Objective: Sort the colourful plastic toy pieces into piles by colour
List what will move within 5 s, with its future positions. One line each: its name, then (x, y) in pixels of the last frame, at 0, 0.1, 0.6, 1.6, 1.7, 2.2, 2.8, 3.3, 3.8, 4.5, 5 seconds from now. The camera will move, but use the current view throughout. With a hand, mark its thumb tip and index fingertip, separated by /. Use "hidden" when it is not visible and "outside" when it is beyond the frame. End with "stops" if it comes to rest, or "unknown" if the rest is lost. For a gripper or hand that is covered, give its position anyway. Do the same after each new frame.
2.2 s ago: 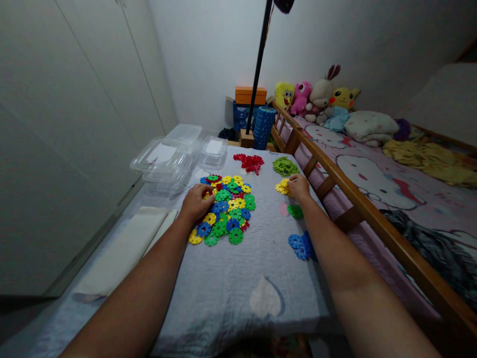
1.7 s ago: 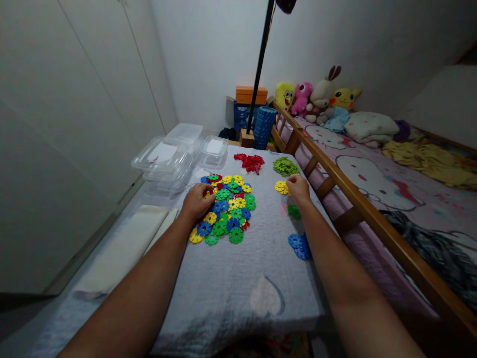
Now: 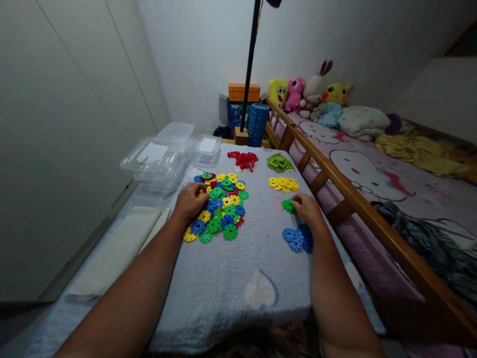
blue plastic gear disc: (240, 210) (240, 210) (240, 210) (266, 200) (275, 205) (294, 224) hidden hidden hidden hidden hidden
blue plastic gear disc: (227, 221) (227, 221) (227, 221) (227, 221) (227, 221) (227, 221) (227, 221) (227, 221) (237, 213) (313, 230) hidden
right hand: (293, 203)/(290, 203) (295, 203)/(291, 202) (258, 207)/(254, 202) (268, 203)/(264, 202) (278, 205)/(274, 205) (297, 221)/(293, 220) (279, 222)/(276, 221) (230, 225)/(225, 216) (243, 213)/(241, 214) (316, 229)/(313, 230) (288, 213)/(285, 213)

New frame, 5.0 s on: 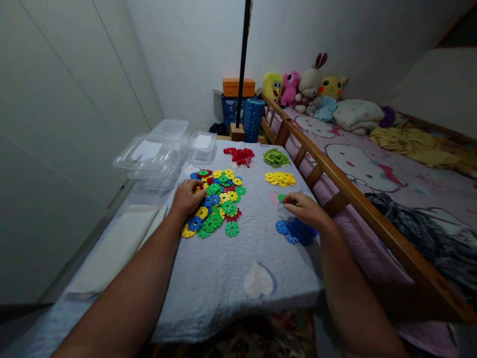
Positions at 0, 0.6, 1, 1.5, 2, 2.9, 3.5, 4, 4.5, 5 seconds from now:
green plastic gear disc: (241, 190) (240, 190) (258, 187) (291, 196) hidden hidden hidden hidden hidden hidden
yellow plastic gear disc: (233, 197) (233, 197) (233, 197) (233, 197) (233, 197) (233, 197) (233, 199) (234, 198) (285, 171) (285, 177)
right hand: (284, 207)/(282, 206) (242, 193)/(241, 189) (263, 188)/(263, 186) (296, 196)/(295, 195) unknown

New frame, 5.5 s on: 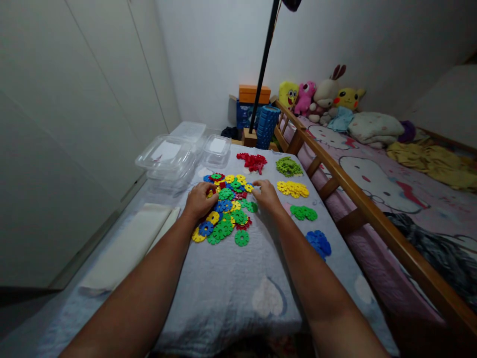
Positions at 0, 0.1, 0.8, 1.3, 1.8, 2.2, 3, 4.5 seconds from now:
yellow plastic gear disc: (249, 188) (249, 188) (249, 188) (255, 185) (280, 182) (287, 183) hidden hidden
green plastic gear disc: (252, 207) (252, 207) (252, 207) (252, 207) (252, 207) (252, 207) (252, 207) (291, 207)
right hand: (254, 190)/(250, 186) (252, 192)/(249, 185) (250, 193)/(250, 185) (260, 184)/(255, 183) (285, 184)/(280, 183) (293, 184)/(289, 181) (286, 183)/(282, 181) (293, 206)/(290, 206)

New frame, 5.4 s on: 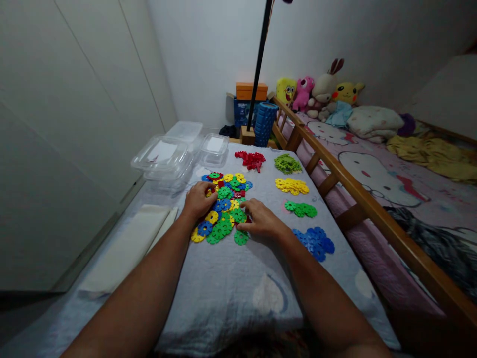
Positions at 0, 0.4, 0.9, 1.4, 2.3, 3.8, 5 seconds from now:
green plastic gear disc: (239, 216) (239, 213) (240, 212) (241, 212) (291, 206) hidden hidden
green plastic gear disc: hidden hidden hidden hidden (240, 212) (242, 210) (295, 199)
right hand: (238, 227)/(239, 211) (237, 221)/(239, 211) (236, 218)/(235, 209) (239, 214)/(240, 212) (293, 205)/(292, 207) (246, 212)/(245, 210) (297, 196)/(297, 195)

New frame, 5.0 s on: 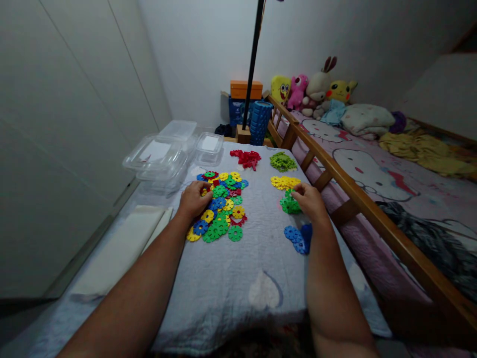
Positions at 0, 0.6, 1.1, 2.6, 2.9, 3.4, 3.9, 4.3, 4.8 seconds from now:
green plastic gear disc: (290, 196) (285, 203) (282, 204) (282, 204) (282, 204) hidden hidden hidden hidden
yellow plastic gear disc: (238, 212) (238, 212) (238, 212) (242, 205) (245, 201) (249, 196) (290, 175) (298, 183) (296, 183)
right hand: (292, 193)/(292, 193) (289, 200)/(286, 200) (245, 206)/(244, 200) (244, 205)/(244, 208) (246, 201)/(246, 204) (251, 196)/(250, 196) (289, 177)/(288, 176) (301, 183)/(301, 181) (299, 182)/(297, 181)

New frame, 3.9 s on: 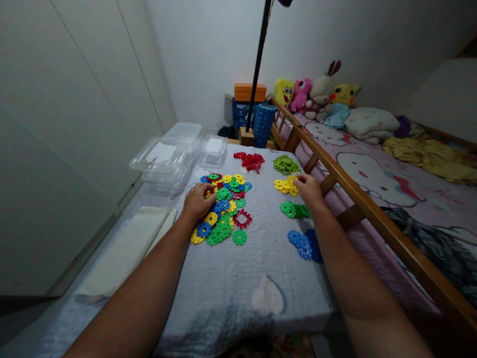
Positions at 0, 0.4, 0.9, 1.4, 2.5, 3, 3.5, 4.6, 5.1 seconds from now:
yellow plastic gear disc: (294, 179) (301, 187) (299, 187) (299, 186) hidden hidden hidden hidden hidden
red square plastic frame piece: (242, 219) (242, 219) (242, 219) (242, 219) (254, 202) (258, 167) (254, 164) hidden hidden
right hand: (293, 181)/(292, 180) (305, 186)/(304, 184) (302, 186)/(300, 184) (302, 185)/(300, 184) (260, 201)/(258, 198) (262, 167)/(262, 164) (256, 163)/(255, 159) (224, 183)/(219, 185) (239, 180)/(238, 180)

